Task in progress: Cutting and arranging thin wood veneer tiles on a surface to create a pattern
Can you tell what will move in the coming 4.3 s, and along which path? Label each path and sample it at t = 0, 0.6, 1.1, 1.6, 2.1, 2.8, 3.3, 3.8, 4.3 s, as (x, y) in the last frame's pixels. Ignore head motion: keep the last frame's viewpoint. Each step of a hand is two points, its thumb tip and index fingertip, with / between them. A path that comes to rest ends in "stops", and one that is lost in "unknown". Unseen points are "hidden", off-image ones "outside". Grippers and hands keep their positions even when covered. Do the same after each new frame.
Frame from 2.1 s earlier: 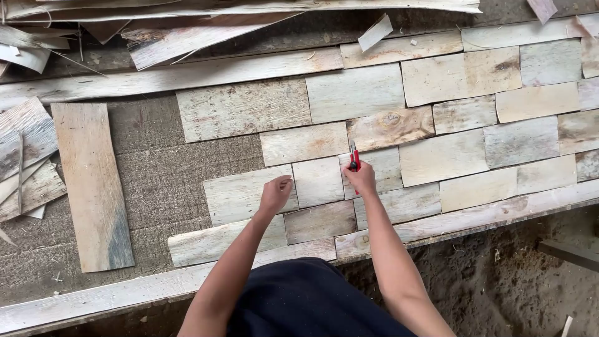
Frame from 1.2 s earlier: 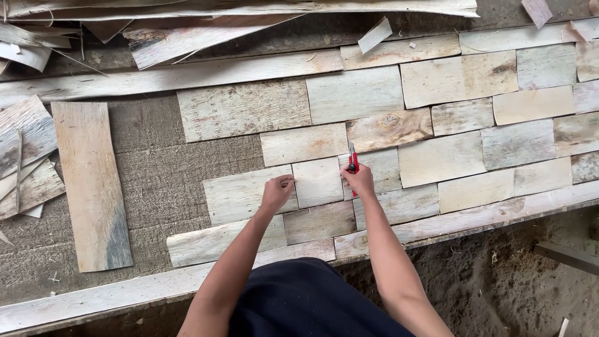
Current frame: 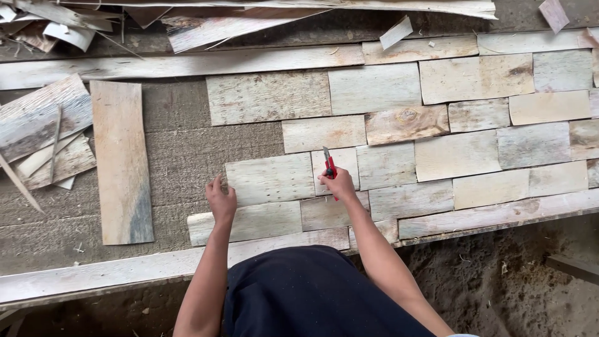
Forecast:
red utility knife: (330, 168) (328, 187) (326, 192) (326, 192) (321, 194) (260, 213) (189, 237) (155, 232) (155, 236)
tan veneer sheet with blue-grey corner: (122, 163) (122, 163) (122, 163) (122, 163) (122, 163) (122, 163) (117, 163) (131, 162) (143, 165)
left hand: (229, 190)/(221, 176) (232, 194)/(228, 179) (232, 194)/(229, 180) (232, 194)/(229, 178) (225, 200)/(223, 188) (124, 237)/(89, 229) (112, 242)/(71, 220) (116, 237)/(86, 217) (122, 227)/(114, 215)
right hand: (319, 181)/(320, 177) (314, 197)/(316, 194) (313, 201)/(316, 197) (313, 203)/(315, 197) (309, 203)/(311, 198) (249, 221)/(253, 218) (175, 242)/(182, 238) (142, 239)/(148, 234) (140, 242)/(147, 237)

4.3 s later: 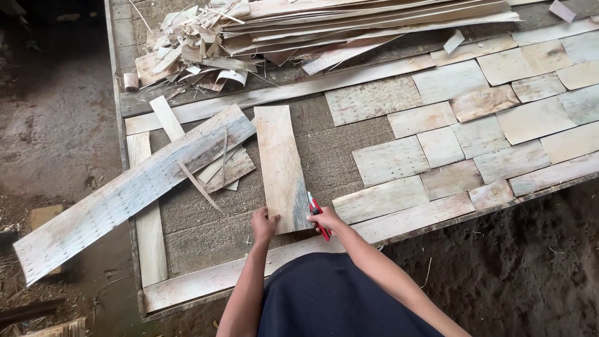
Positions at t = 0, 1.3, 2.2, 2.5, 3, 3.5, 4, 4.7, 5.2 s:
red utility knife: (317, 213) (326, 201) (304, 137) (302, 142) (303, 139) (302, 139) (303, 146) (306, 157) (306, 166)
left hand: (280, 217)/(270, 210) (284, 192)/(280, 183) (297, 189)/(296, 162) (297, 188)/(295, 161) (295, 188)/(294, 160) (297, 191)/(295, 163) stops
right hand: (307, 220)/(309, 217) (320, 200)/(321, 206) (298, 138)/(303, 144) (297, 144)/(301, 150) (301, 139)/(303, 143) (295, 141)/(302, 143) (297, 149)/(303, 151) (299, 158)/(305, 161) (297, 167)/(306, 170)

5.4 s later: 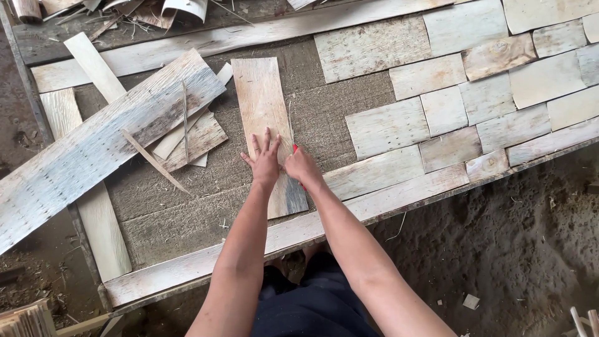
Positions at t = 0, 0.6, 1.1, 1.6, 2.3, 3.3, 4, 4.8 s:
red utility knife: (297, 154) (298, 156) (298, 165) (300, 165) (303, 182) (305, 196) (310, 221) (316, 191)
left hand: (283, 172)/(279, 139) (288, 178)/(287, 153) (283, 178)/(286, 151) (286, 182)/(289, 158) (292, 182)/(289, 157) (295, 195)/(293, 171) stops
right hand: (289, 156)/(296, 157) (291, 160)/(299, 157) (292, 168)/(300, 166) (292, 169)/(300, 168) (298, 183)/(304, 183) (297, 201)/(306, 198) (306, 226)/(311, 225) (304, 207)/(312, 203)

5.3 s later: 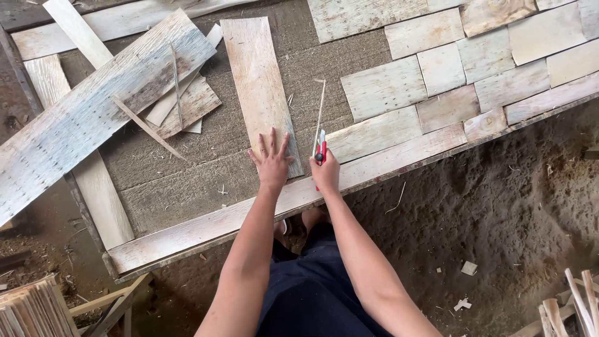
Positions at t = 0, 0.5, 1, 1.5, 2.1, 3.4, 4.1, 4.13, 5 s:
red utility knife: (321, 154) (267, 126) (292, 96) (294, 99) (307, 151) (306, 161) (304, 163) (302, 163) (311, 161)
tan veneer sheet with blue-grey corner: (261, 97) (261, 97) (261, 97) (261, 97) (264, 103) (269, 110) (269, 107) (270, 106) (280, 118)
thin veneer sliver: (320, 117) (146, 159) stops
left hand: (294, 156)/(289, 133) (287, 157)/(280, 145) (291, 157)/(284, 132) (282, 160)/(275, 138) (262, 171)/(253, 161) (263, 170)/(255, 162) (268, 174)/(261, 163) (271, 174)/(265, 163) (260, 174)/(256, 161)
right hand: (309, 158)/(313, 158) (278, 133)/(281, 132) (291, 108)/(291, 101) (287, 110)/(292, 112) (299, 156)/(300, 152) (293, 163)/(298, 161) (288, 158)/(292, 161) (288, 154)/(290, 161) (296, 163)/(302, 160)

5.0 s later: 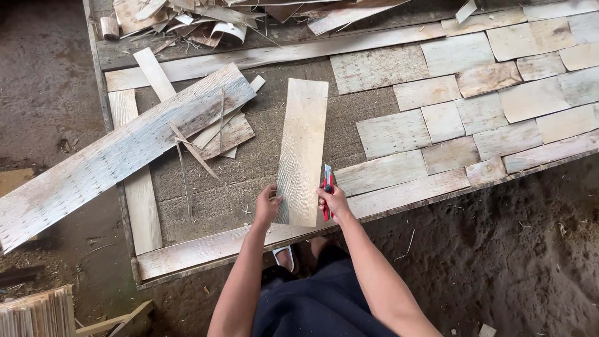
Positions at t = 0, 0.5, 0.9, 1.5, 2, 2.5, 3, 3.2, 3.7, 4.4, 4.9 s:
red utility knife: (328, 189) (326, 189) (320, 188) (311, 193) (321, 180) (328, 174) (326, 136) (318, 109) (303, 68) (302, 78) (303, 75)
tan veneer sheet with blue-grey corner: (302, 152) (301, 137) (293, 133) (295, 149) (290, 144) stops
left hand: (281, 198)/(278, 187) (279, 194)/(276, 186) (289, 190)/(289, 182) (276, 204)/(265, 185) (290, 201)/(271, 180) (289, 185)/(274, 182) (289, 132)/(283, 123) (293, 110)/(292, 102) (294, 108)/(295, 95) stops
right hand: (314, 189)/(319, 188) (312, 189)/(317, 185) (316, 174)/(312, 180) (299, 190)/(303, 189) (310, 181)/(313, 178) (318, 171)/(320, 173) (317, 129)/(320, 135) (311, 107)/(315, 114) (296, 72)/(301, 81) (296, 80)/(302, 86) (297, 78)/(301, 85)

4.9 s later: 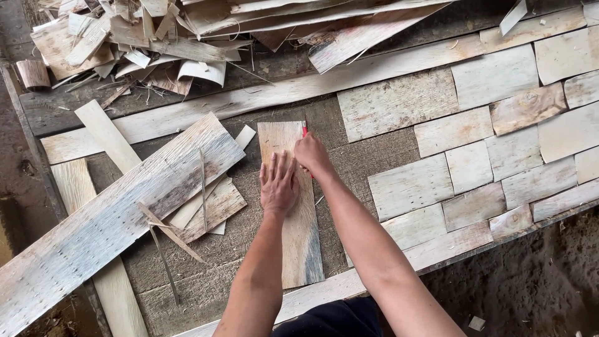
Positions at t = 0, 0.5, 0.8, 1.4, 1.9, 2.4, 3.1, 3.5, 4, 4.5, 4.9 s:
red utility knife: (305, 137) (305, 137) (305, 139) (307, 150) (307, 159) (309, 172) (310, 173) (312, 180) (314, 192) (313, 192) (313, 197)
left hand: (296, 177)/(296, 158) (296, 175)/(297, 159) (297, 175)/(298, 160) (297, 176)/(298, 160) (297, 175)/(298, 159) (296, 175)/(297, 158) (304, 199)/(301, 177) (299, 196)/(301, 177) (297, 198)/(302, 176) (298, 209)/(303, 185) (299, 214)/(303, 191)
right hand: (298, 144)/(303, 147) (300, 146)/(303, 146) (301, 149)/(303, 149) (299, 162)/(304, 161) (301, 169)/(307, 166) (300, 184)/(307, 180) (301, 182)/(308, 179) (306, 189)/(312, 182) (305, 201)/(313, 193) (305, 201)/(311, 198) (309, 204)/(315, 200)

